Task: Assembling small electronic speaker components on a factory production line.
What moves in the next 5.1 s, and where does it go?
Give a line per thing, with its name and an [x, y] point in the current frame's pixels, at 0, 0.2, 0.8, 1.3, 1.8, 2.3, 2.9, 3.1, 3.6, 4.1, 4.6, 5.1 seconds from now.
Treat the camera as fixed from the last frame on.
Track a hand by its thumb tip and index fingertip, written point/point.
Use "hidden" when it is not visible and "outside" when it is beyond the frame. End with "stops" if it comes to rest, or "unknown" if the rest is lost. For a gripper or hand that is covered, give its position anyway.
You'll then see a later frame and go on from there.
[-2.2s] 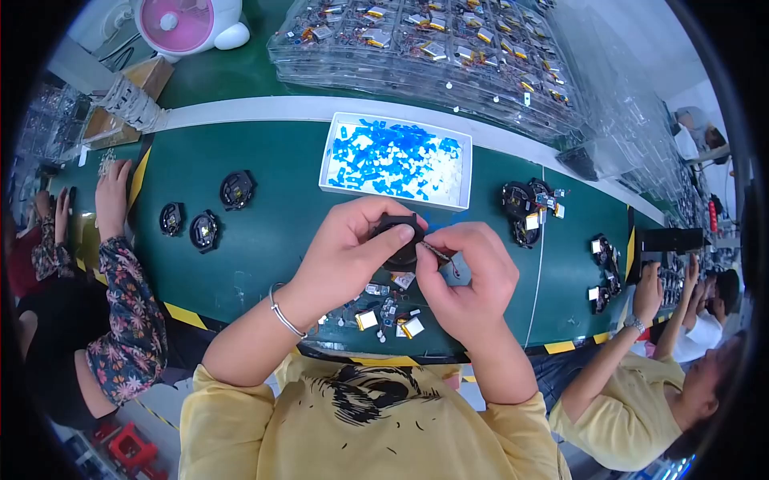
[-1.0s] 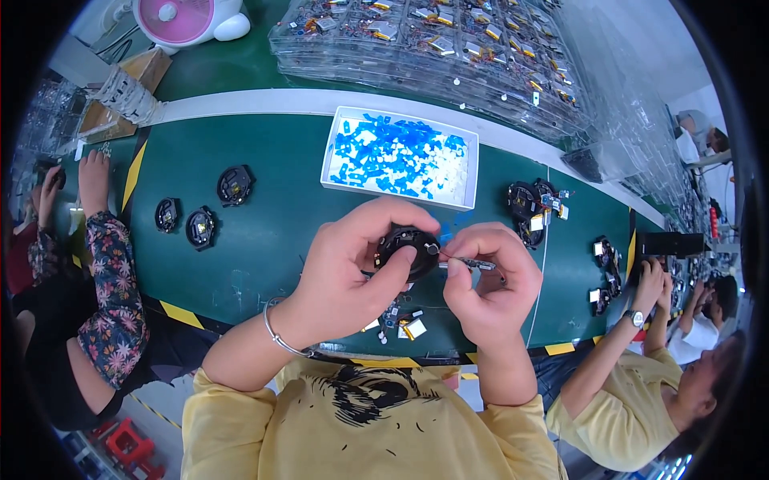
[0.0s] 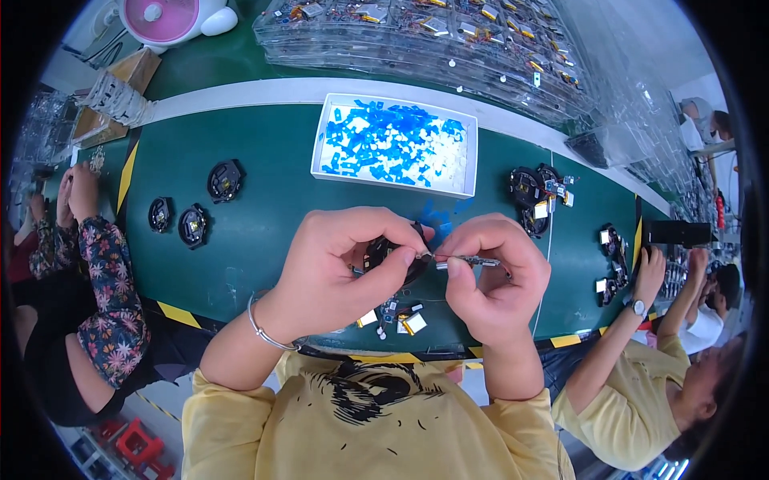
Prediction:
black round watch-style casing: [396, 254] [394, 254] [402, 262] [402, 267] [374, 241] [401, 269] [412, 255] [422, 265] [428, 263] [432, 263] [430, 269] [424, 264]
wired circuit board with battery: [476, 260] [476, 265] [500, 239] [465, 279] [459, 260] [457, 273] [457, 273] [457, 273] hidden hidden hidden hidden
left hand: [401, 255]/[418, 252] [409, 261]/[419, 254] [412, 252]/[419, 247] [419, 252]/[424, 250] [385, 219]/[387, 222] [415, 259]/[413, 257] [405, 258]/[439, 216] [406, 278]/[432, 217] [419, 304]/[433, 227] [428, 306]/[435, 227] [415, 303]/[437, 229] [416, 292]/[433, 234]
right hand: [447, 262]/[456, 254] [447, 264]/[457, 256] [477, 242]/[489, 205] [431, 258]/[437, 251] [459, 257]/[453, 250] [434, 263]/[436, 255] [441, 258]/[448, 251] [439, 258]/[444, 253] [448, 259]/[451, 253] [448, 258]/[454, 252] [448, 262]/[458, 256] [432, 269]/[436, 262]

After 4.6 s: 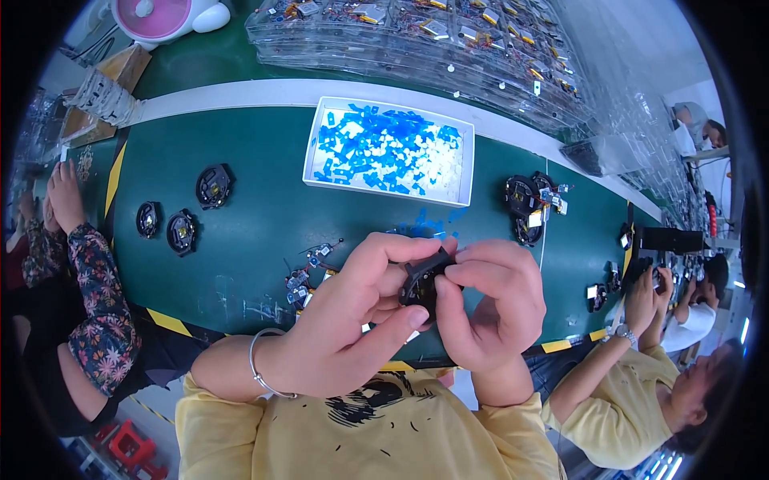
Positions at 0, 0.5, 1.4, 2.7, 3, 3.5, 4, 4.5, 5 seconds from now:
black round watch-style casing: [427, 283] [420, 277] [416, 289] [415, 286] [416, 287] [416, 285] [419, 288] [416, 291] [395, 260]
left hand: [411, 317]/[434, 243] [411, 305]/[429, 247] [413, 314]/[430, 263] [403, 298]/[426, 240] [396, 313]/[425, 248] [394, 314]/[421, 242] [391, 322]/[424, 247] [395, 311]/[429, 240] [385, 255]/[398, 219]
right hand: [444, 275]/[455, 271] [427, 281]/[432, 276] [430, 279]/[432, 282] [437, 288]/[446, 287] [437, 274]/[442, 271] [436, 272]/[437, 268] [431, 280]/[435, 270] [437, 288]/[449, 279] [488, 254]/[491, 238]

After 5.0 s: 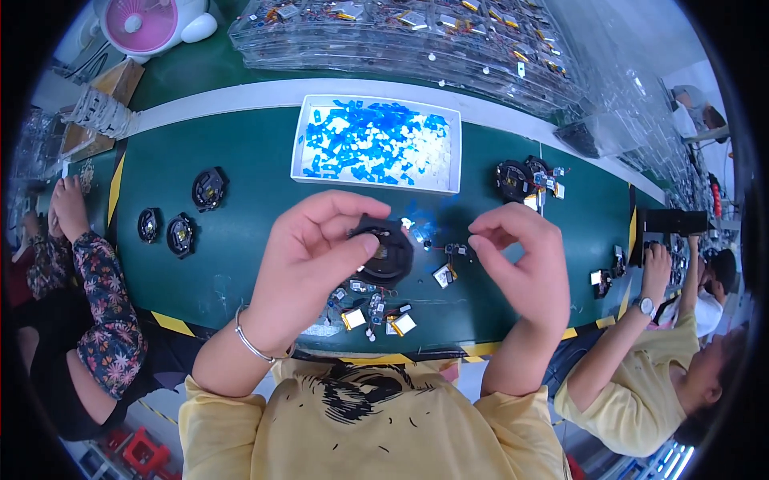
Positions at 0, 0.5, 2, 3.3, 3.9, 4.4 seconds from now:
black round watch-style casing: [381, 251] [370, 244] [382, 278] [383, 235] [391, 254] [372, 245]
wired circuit board with battery: [452, 260] [449, 273] [446, 260] [460, 246] [445, 266] [425, 260]
left hand: [371, 247]/[382, 210] [362, 232]/[363, 210] [398, 256]/[407, 256] [390, 247]/[395, 200] [390, 259]/[407, 227] [383, 235]/[390, 224]
right hand: [480, 242]/[481, 225] [449, 261]/[463, 252] [431, 270]/[425, 261] [441, 247]/[448, 235] [423, 258]/[432, 252] [401, 268]/[413, 229]

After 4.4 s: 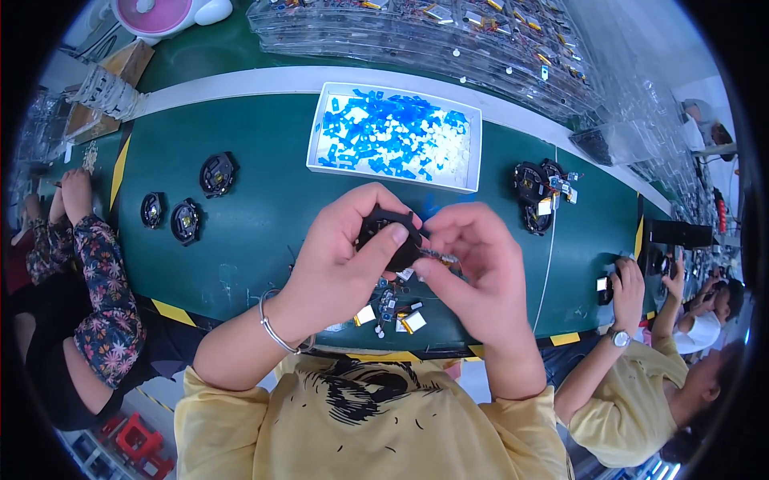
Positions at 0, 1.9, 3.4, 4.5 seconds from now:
black round watch-style casing: [390, 239] [395, 258] [415, 271] [577, 227]
wired circuit board with battery: [442, 257] [416, 210] hidden [596, 230]
wired circuit board with battery: [396, 278] hidden hidden [393, 261]
left hand: [402, 229]/[410, 219] [411, 232]/[422, 222] [417, 261]/[415, 253] [370, 245]/[378, 239]
right hand: [418, 264]/[433, 225] [441, 245]/[448, 234] [430, 255]/[427, 242] [399, 291]/[400, 261]

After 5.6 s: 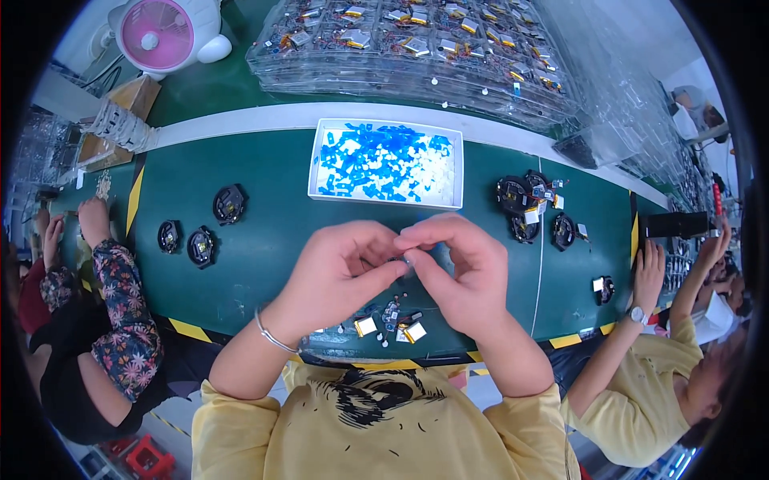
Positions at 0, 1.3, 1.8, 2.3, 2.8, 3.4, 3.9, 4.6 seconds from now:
black round watch-style casing: [229, 204] [229, 204] [227, 202] [352, 228] [387, 259] [379, 263] [371, 246] [378, 264]
wired circuit board with battery: [390, 256] [382, 233] [420, 237] [446, 270] [432, 281] [423, 286] [413, 248] [386, 219]
left hand: [398, 262]/[403, 250] [381, 242]/[395, 228] [234, 206]/[219, 183] [356, 226]/[356, 199] [393, 259]/[403, 231] [390, 258]/[401, 241] [378, 236]/[390, 218] [395, 235]/[403, 230]
right hand: [414, 252]/[406, 232] [447, 208]/[439, 181] [429, 243]/[428, 232] [430, 265]/[433, 253] [418, 267]/[425, 259] [410, 270]/[416, 262] [422, 261]/[426, 239] [421, 251]/[426, 247]

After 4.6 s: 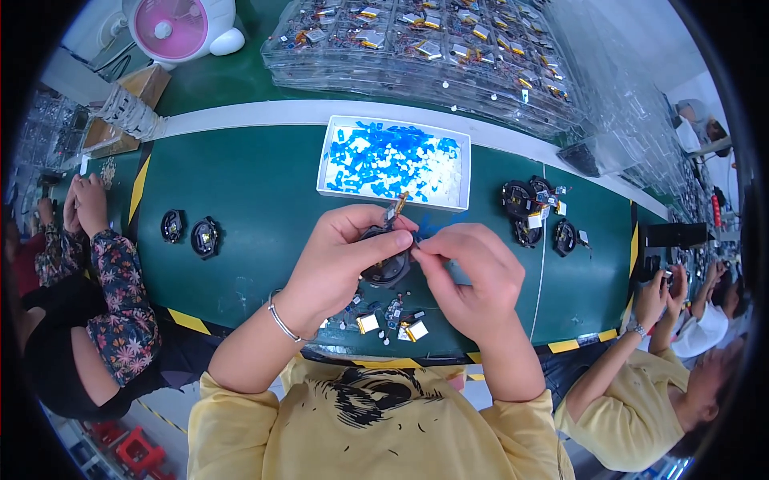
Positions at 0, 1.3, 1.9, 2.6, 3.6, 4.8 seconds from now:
black round watch-style casing: [384, 258] [395, 253] [391, 259] [495, 229] [520, 253] [520, 253]
wired circuit board with battery: [396, 212] [421, 222] [403, 225] [519, 213] [538, 223] [538, 223]
wired circuit board with battery: hidden hidden hidden hidden [397, 266] [381, 236]
left hand: [401, 231]/[410, 226] [401, 259]/[413, 223] [396, 244]/[399, 222] [412, 295]/[392, 267] [377, 270]/[379, 254] [370, 238]/[385, 219]
right hand: [426, 247]/[432, 244] [422, 251]/[427, 245] [422, 246]/[420, 239] [523, 210]/[523, 202] [380, 303]/[362, 241] [397, 285]/[398, 249]

